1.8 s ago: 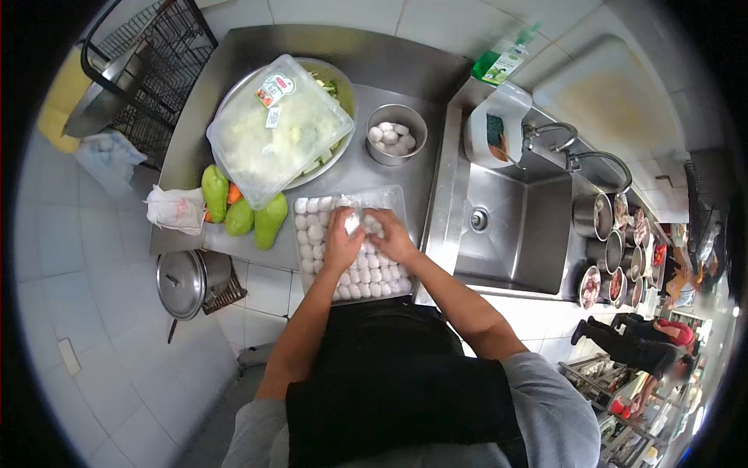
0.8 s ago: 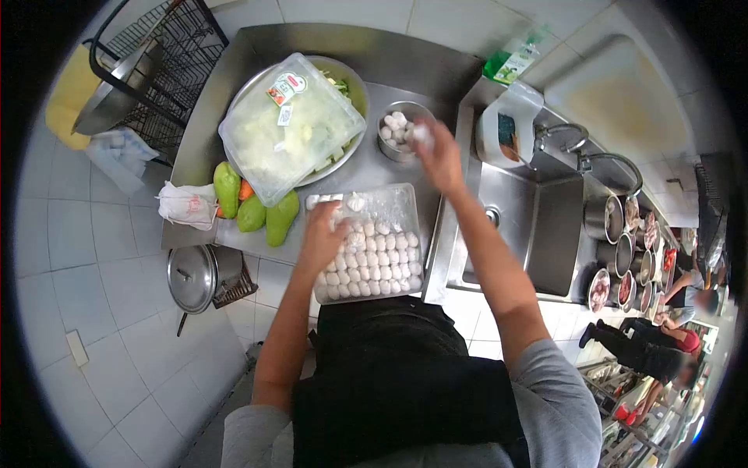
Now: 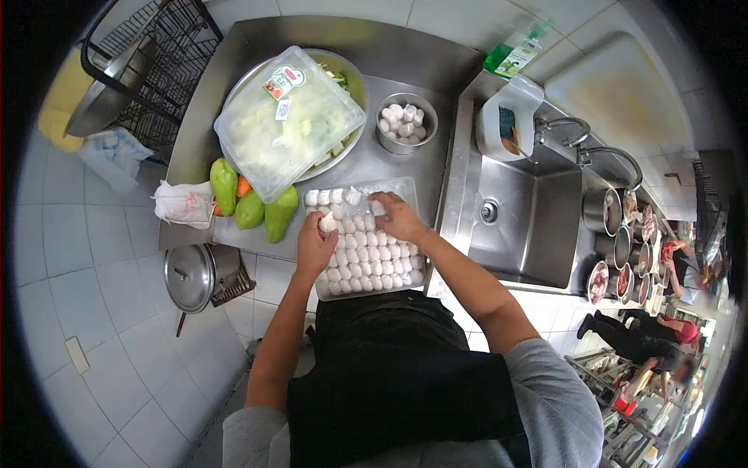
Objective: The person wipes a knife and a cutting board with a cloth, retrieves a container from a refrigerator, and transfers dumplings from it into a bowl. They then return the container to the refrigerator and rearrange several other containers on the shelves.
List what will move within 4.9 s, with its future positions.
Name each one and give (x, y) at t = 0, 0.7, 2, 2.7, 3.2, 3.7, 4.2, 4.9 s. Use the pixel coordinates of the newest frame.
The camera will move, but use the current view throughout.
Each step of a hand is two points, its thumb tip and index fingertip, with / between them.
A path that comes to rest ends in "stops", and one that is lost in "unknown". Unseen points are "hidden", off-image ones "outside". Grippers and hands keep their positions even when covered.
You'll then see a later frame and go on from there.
handful of white dumplings: hidden hidden hidden (388, 223) (389, 231) (402, 249) (408, 120) hidden
left hand: (336, 231)/(325, 214) (368, 213)/(367, 209) (355, 207)/(349, 185) (371, 198)/(366, 202) (395, 235)/(384, 228) (391, 248)/(389, 256) (378, 149)/(375, 149) (350, 222)/(348, 206)
right hand: (373, 221)/(370, 196) (395, 198)/(393, 179) (360, 212)/(361, 186) (388, 239)/(388, 220) (393, 239)/(399, 223) (394, 260)/(396, 252) (408, 156)/(413, 143) (362, 223)/(355, 201)

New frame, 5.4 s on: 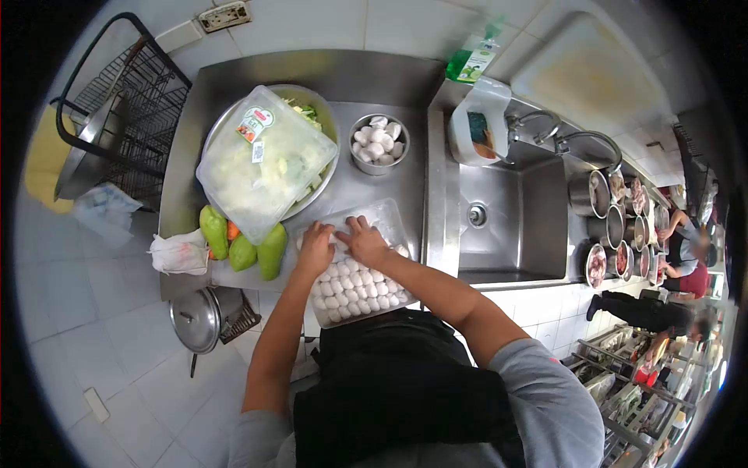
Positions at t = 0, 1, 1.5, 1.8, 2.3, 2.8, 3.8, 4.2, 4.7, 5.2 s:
clear plastic dumpling container: (358, 262) (358, 262) (358, 262) (358, 262) (353, 265) (355, 267) (352, 260) (336, 263) (329, 281) (422, 295)
clear lid with label: (265, 163) (265, 163) (261, 164) (344, 267) (353, 260) (355, 263) (355, 257) (340, 262) (334, 280) (429, 297)
left hand: (330, 243)/(331, 228) (299, 243)/(305, 242) (247, 230)/(247, 224) (300, 321)/(301, 312) (315, 308)/(315, 312) (313, 307)/(313, 309) (311, 308)/(310, 307) (294, 289)/(290, 280) (298, 284)/(293, 276) (373, 298)/(364, 285)
right hand: (351, 243)/(336, 226) (377, 152)/(369, 137) (321, 147)/(325, 134) (409, 267)/(410, 250) (409, 262)/(412, 253) (403, 268)/(415, 256) (402, 237)/(404, 238) (393, 262)/(396, 261) (395, 287)/(394, 287) (483, 369)/(478, 333)

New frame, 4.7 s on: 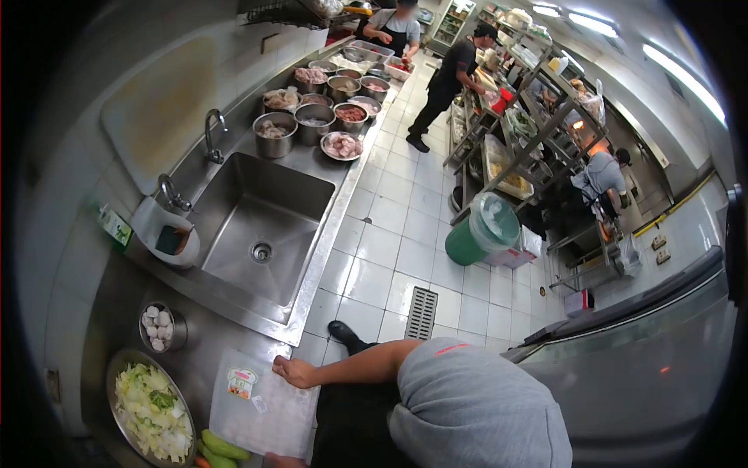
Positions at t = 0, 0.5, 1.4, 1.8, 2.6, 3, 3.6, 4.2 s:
clear plastic dumpling container: (265, 412) (282, 347) (484, 235) (529, 228) (572, 268) (580, 275) (568, 286) (586, 287)
clear lid with label: (264, 408) (286, 341) (488, 230) (534, 227) (575, 269) (582, 276) (569, 288) (587, 290)
gray refrigerator door: hidden hidden (622, 294) (622, 294) (622, 294) (622, 294) (650, 286) (643, 253)
left hand: (264, 437)/(259, 436) (275, 389)/(267, 389) (465, 174)/(463, 184) (532, 192)/(524, 204) (582, 244)/(573, 251) (589, 256)/(579, 252) (660, 291)/(654, 293) (636, 231)/(636, 237)
right hand: (274, 365)/(278, 363) (357, 320)/(325, 311) (519, 250)/(501, 250) (555, 253)/(542, 252) (577, 275)/(571, 283) (578, 260)/(572, 277) (565, 247)/(557, 265) (585, 262)/(578, 277)

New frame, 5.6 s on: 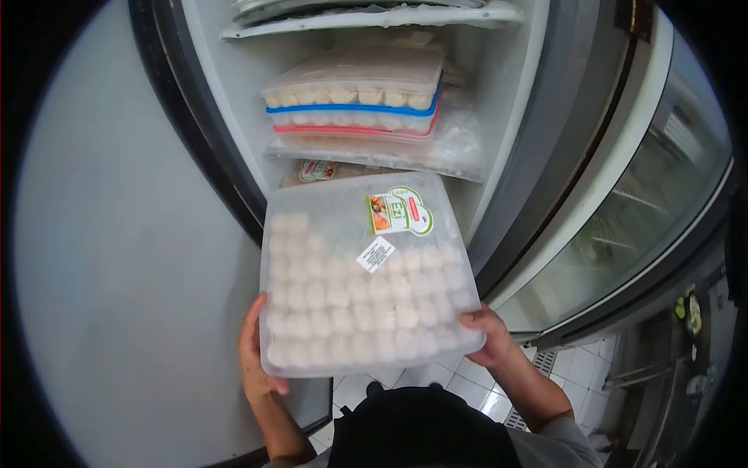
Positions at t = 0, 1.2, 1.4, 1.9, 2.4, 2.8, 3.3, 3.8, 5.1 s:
clear plastic dumpling container: (365, 284) (350, 183) stops
clear lid with label: (365, 269) (352, 173) stops
clear lidded food container: (327, 173) (327, 173) (327, 173) (327, 173) (327, 173) (327, 173) (327, 173) (354, 206) (348, 204)
left hand: (291, 387)/(265, 293) (298, 182)/(276, 169) (295, 213)/(280, 208) (294, 231)/(292, 226) (306, 210)/(299, 204) (308, 225)/(293, 207) (314, 215)/(298, 206) (302, 197)/(293, 192) (262, 76)/(276, 94)
right hand: (465, 320)/(436, 296) (396, 192)/(419, 180) (411, 203)/(429, 191) (420, 227)/(417, 222) (414, 233)/(415, 221) (407, 239)/(412, 218) (417, 224)/(414, 222) (407, 214)/(426, 201) (428, 60)/(438, 90)

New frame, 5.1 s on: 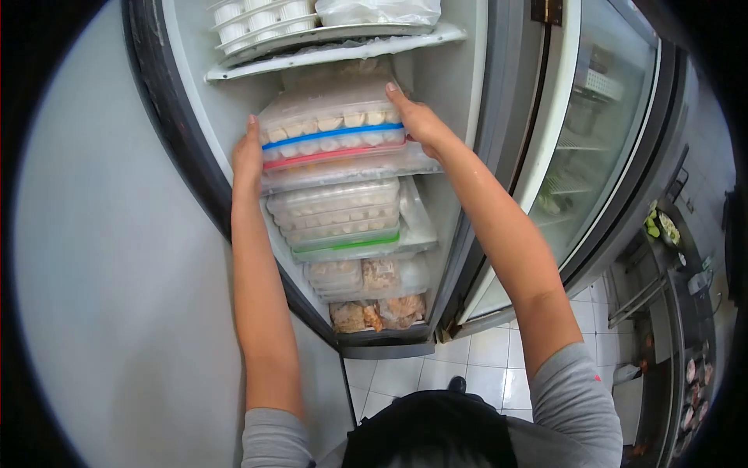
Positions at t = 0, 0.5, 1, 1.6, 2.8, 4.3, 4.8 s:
clear plastic dumpling container: (333, 198) (333, 198) (333, 198) (337, 218) (334, 208) (333, 212) (329, 216)
clear lid with label: (333, 191) (333, 191) (333, 191) (335, 206) (334, 199) (332, 202) (328, 207)
green-lidded container: (346, 245) (346, 245) (347, 249) (351, 276) (348, 261) (358, 267) (403, 226)
clear lidded food container: (337, 215) (337, 215) (337, 215) (344, 247) (340, 231) (339, 238) (332, 243)
clear lidded food container: (340, 229) (340, 229) (340, 229) (347, 259) (343, 245) (343, 252) (336, 258)
left hand: (252, 115)/(259, 131) (297, 254)/(286, 253) (291, 233)/(293, 235) (311, 278)/(304, 277) (303, 263)/(294, 258) (319, 272)/(303, 265) (313, 267)/(314, 271)
right hand: (390, 84)/(396, 105) (407, 248)/(403, 244) (380, 219)/(387, 217) (385, 260)/(403, 222) (391, 247)/(395, 245) (404, 245)/(397, 235) (412, 235)/(410, 236)

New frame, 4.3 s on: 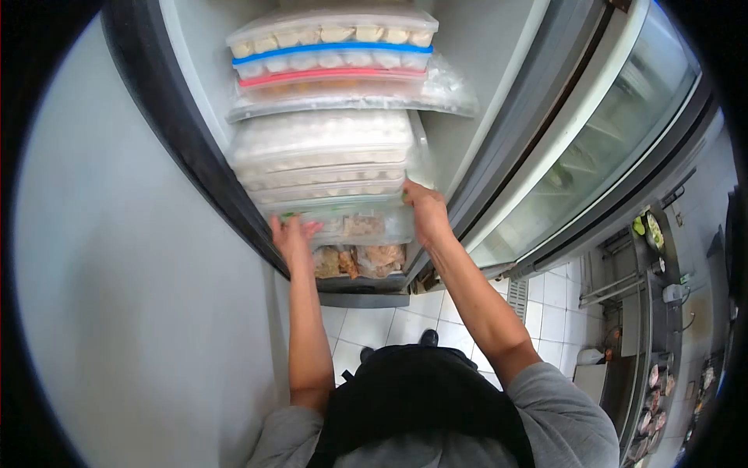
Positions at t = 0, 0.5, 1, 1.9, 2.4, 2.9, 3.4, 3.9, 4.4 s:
clear plastic dumpling container: (321, 144) (317, 149) (317, 151) (326, 132) (327, 128) (332, 129) (338, 137) stops
clear lid with label: (321, 132) (316, 138) (317, 138) (325, 122) (326, 119) (330, 120) stops
green-lidded container: (345, 211) (400, 169) (399, 167) (387, 214) (378, 220) (392, 246) (399, 288) (435, 290) (434, 289)
clear lidded food container: (325, 175) (316, 181) (315, 182) (326, 154) (328, 147) (339, 151) (343, 157) (338, 162) (338, 162)
clear lidded food container: (328, 192) (318, 199) (317, 201) (330, 173) (331, 163) (343, 169) (345, 174) (340, 179) (340, 179)
left hand: (298, 215)/(280, 205) (293, 209)/(292, 212) (315, 177)/(324, 193) (313, 142)/(331, 156) (303, 135)/(329, 159) (308, 127)/(328, 147) (321, 138)/(336, 154) (352, 303)/(341, 284) (297, 285)/(314, 274)
right hand: (404, 191)/(395, 178) (410, 181)/(405, 181) (391, 174)/(374, 180) (400, 238)/(392, 232) (404, 262)/(395, 256) (446, 275)/(432, 270) (470, 315)/(450, 306) (502, 321)/(475, 307) (522, 279)/(484, 268)

